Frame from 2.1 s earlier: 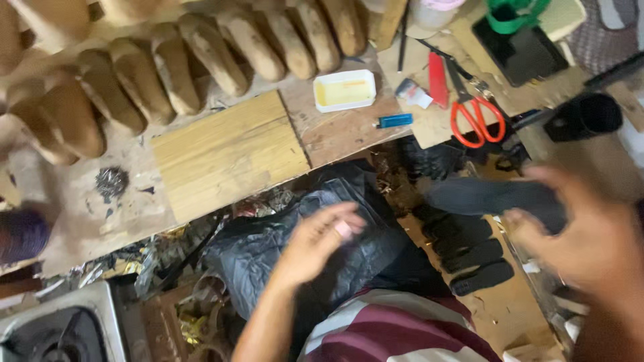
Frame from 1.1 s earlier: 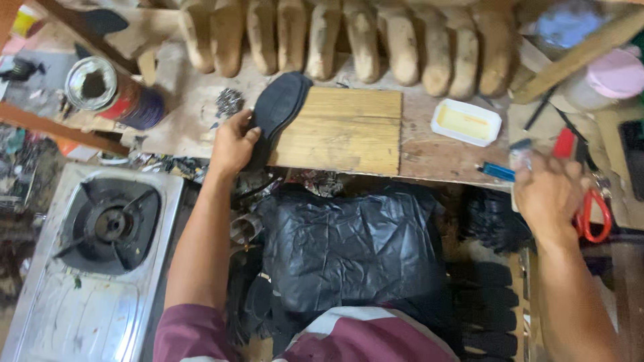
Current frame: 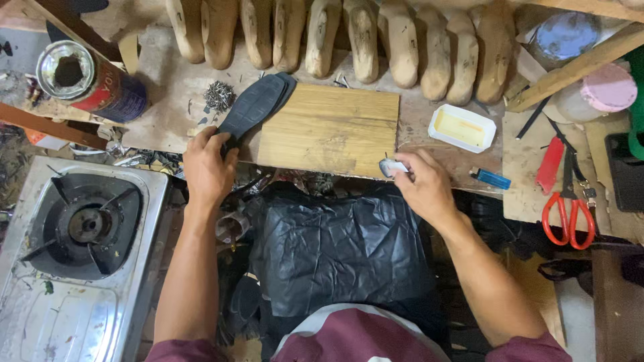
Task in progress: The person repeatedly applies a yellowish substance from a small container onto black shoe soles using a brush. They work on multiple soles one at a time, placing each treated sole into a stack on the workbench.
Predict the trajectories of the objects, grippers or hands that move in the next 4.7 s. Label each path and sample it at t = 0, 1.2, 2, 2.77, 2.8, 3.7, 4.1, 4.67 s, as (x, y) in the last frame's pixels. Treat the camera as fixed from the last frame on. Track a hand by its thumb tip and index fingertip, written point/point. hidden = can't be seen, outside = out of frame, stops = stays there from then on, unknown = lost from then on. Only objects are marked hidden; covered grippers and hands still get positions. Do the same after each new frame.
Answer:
black shoe sole: (248, 111) (353, 137) (352, 139) (349, 138) (350, 138) (352, 134) stops
black shoe sole: (286, 86) (249, 119) stops
small white-handled brush: (393, 168) (479, 132) (477, 132) (399, 121) (391, 122) (475, 105) (478, 126) (475, 127)
left hand: (235, 150)/(227, 131) (313, 175)/(301, 147) (313, 178)/(301, 150) (316, 182)/(304, 151) stops
right hand: (395, 170)/(397, 157) (474, 134)/(488, 126) (474, 134)/(485, 123) (399, 125)/(405, 116) (391, 125)/(398, 116) (467, 105)/(476, 99) (473, 128)/(485, 121) (471, 129)/(481, 122)

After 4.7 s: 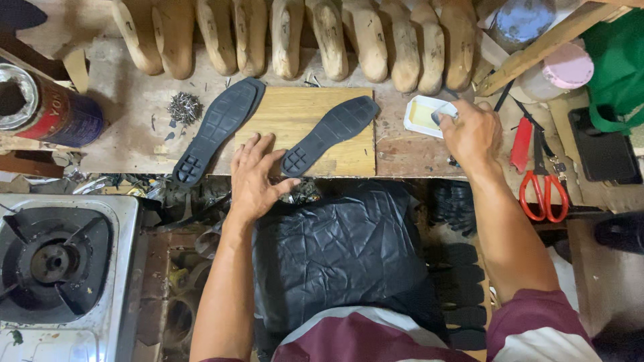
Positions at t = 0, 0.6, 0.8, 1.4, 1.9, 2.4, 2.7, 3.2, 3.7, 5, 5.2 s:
black shoe sole: (329, 134) (329, 133) (328, 132) (321, 130) (311, 136) (320, 126) (317, 125) (321, 116) (319, 119) (313, 131) (307, 146)
small white-handled brush: (445, 114) (456, 111) (440, 102) (367, 89) (311, 125) (355, 112) (331, 127) (289, 137) (275, 159) (301, 148) (317, 116)
left hand: (296, 185)/(282, 153) (296, 183)/(282, 151) (296, 183)/(282, 151) (296, 181)/(280, 148) (296, 178)/(282, 146) (295, 176)/(280, 144) (293, 175)/(281, 146) (290, 173)/(269, 135) (273, 175)/(262, 128) (296, 186)/(274, 157) (296, 185)/(276, 159)
right hand: (442, 116)/(450, 108) (451, 110)/(460, 99) (431, 105)/(442, 98) (363, 89)/(368, 82) (315, 125)/(317, 118) (356, 113)/(362, 106) (337, 126)/(341, 118) (290, 141)/(294, 135) (288, 163)/(278, 159) (305, 152)/(304, 143) (320, 119)/(318, 111)

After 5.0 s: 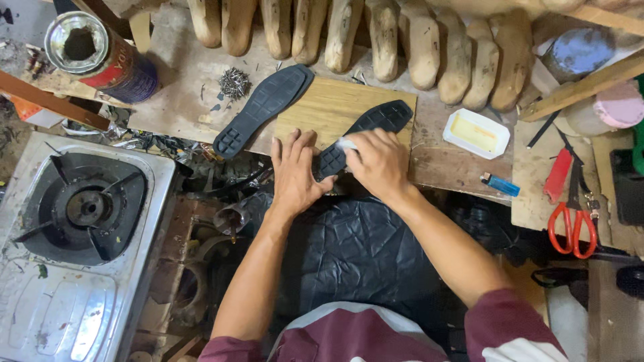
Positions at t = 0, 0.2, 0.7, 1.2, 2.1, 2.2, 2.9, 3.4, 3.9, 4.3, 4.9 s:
black shoe sole: (360, 131) (351, 144) (363, 137) (367, 139) (422, 203) (441, 227) outside (499, 352) (489, 348) hidden hidden
black shoe sole: (263, 109) (263, 109) (263, 109) (263, 109) (263, 109) (263, 109) (263, 109) (263, 109) (263, 109) (272, 112) (369, 148)
small white-handled brush: (345, 145) (365, 116) (396, 126) (355, 163) (436, 219) (450, 232) outside (506, 361) (468, 339) (470, 276) (466, 164)
left hand: (331, 180)/(316, 149) (331, 180)/(317, 152) (334, 181)/(318, 154) (333, 185)/(321, 156) (381, 254)/(375, 231) (398, 277)/(392, 252) (403, 292)/(409, 277) (408, 293)/(415, 278) (404, 274)/(406, 260) (259, 161)/(244, 137) (342, 187)/(334, 173)
right hand: (348, 149)/(349, 141) (367, 120)/(367, 112) (395, 134)/(399, 127) (357, 167)/(360, 158) (410, 255)/(441, 220) (417, 271)/(456, 237) (462, 360)/(487, 355) (505, 350)/(518, 351) (476, 324)/(479, 325) (472, 276)/(482, 267) (465, 175)/(473, 160)

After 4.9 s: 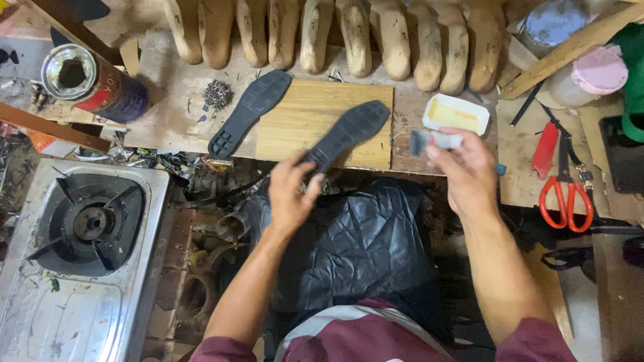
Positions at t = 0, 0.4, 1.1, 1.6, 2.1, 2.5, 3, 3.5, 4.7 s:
black shoe sole: (344, 138) (347, 133) (346, 130) (345, 132) (347, 127) (351, 129) (350, 129) (347, 128) (356, 115)
small white-handled brush: (435, 142) (390, 103) (383, 78) (380, 110) (411, 101) (467, 109) (466, 110) (358, 115) (300, 144)
left hand: (317, 176)/(307, 162) (324, 177)/(314, 161) (322, 173)/(311, 158) (322, 175)/(311, 160) (322, 167)/(311, 151) (310, 175)/(297, 145) (306, 173)/(300, 152) (306, 167)/(302, 147) (300, 162)/(290, 128)
right hand: (434, 153)/(441, 137) (385, 105)/(394, 100) (376, 80)/(383, 76) (379, 115)/(382, 107) (405, 108)/(409, 102) (461, 111)/(472, 104) (460, 113)/(470, 108) (354, 123)/(362, 112) (309, 147)/(301, 142)

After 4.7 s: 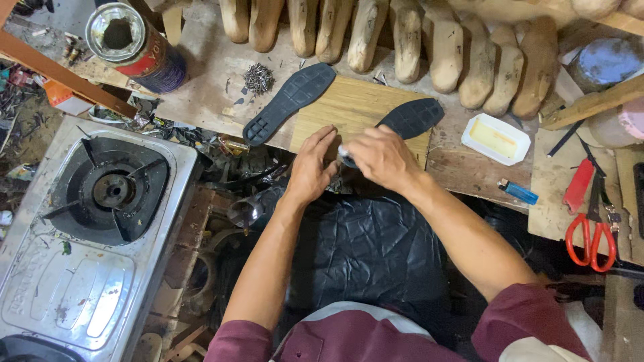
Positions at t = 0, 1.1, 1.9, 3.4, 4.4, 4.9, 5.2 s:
black shoe sole: (396, 127) (393, 131) (385, 143) (404, 185) outside outside outside
small white-handled brush: (345, 151) (371, 157) (364, 142) (447, 203) outside outside outside
left hand: (336, 166)/(333, 131) (341, 162)/(335, 130) (354, 185)/(343, 145) (400, 247)/(391, 210) (405, 308)/(414, 291) (408, 309)/(416, 292) (407, 285)/(411, 267)
right hand: (354, 154)/(346, 148) (376, 164)/(373, 156) (367, 145)/(366, 141) (421, 241)/(456, 206) outside outside (449, 352)/(461, 341)

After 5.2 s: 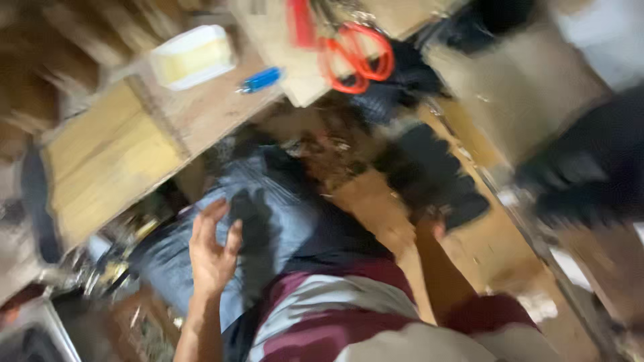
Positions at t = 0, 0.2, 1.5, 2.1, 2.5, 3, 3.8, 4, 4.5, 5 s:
black shoe sole: (38, 204) (38, 204) (92, 137) (95, 131) (95, 131) (96, 133) (100, 148) (92, 132) (90, 125) (87, 125)
small white-handled brush: (422, 207) (389, 190) (164, 8) (165, 11) (167, 11) (108, 14) (31, 116) (25, 79) (50, 70) (44, 94)
left hand: (238, 224)/(227, 207) (89, 225)/(56, 217) (83, 206)/(56, 202) (87, 202)/(60, 196) (88, 204)/(60, 196) (93, 204)/(69, 198) (90, 200)/(68, 193) (89, 200)/(67, 193) (84, 192)/(64, 186) (75, 195)/(39, 184)
right hand: (404, 208)/(405, 190) (368, 180)/(375, 173) (165, 16)/outside (164, 17)/outside (167, 19)/outside (108, 28)/(107, 7) (36, 118)/(27, 109) (29, 94)/(23, 79) (58, 95)/(57, 82) (50, 100)/(46, 89)

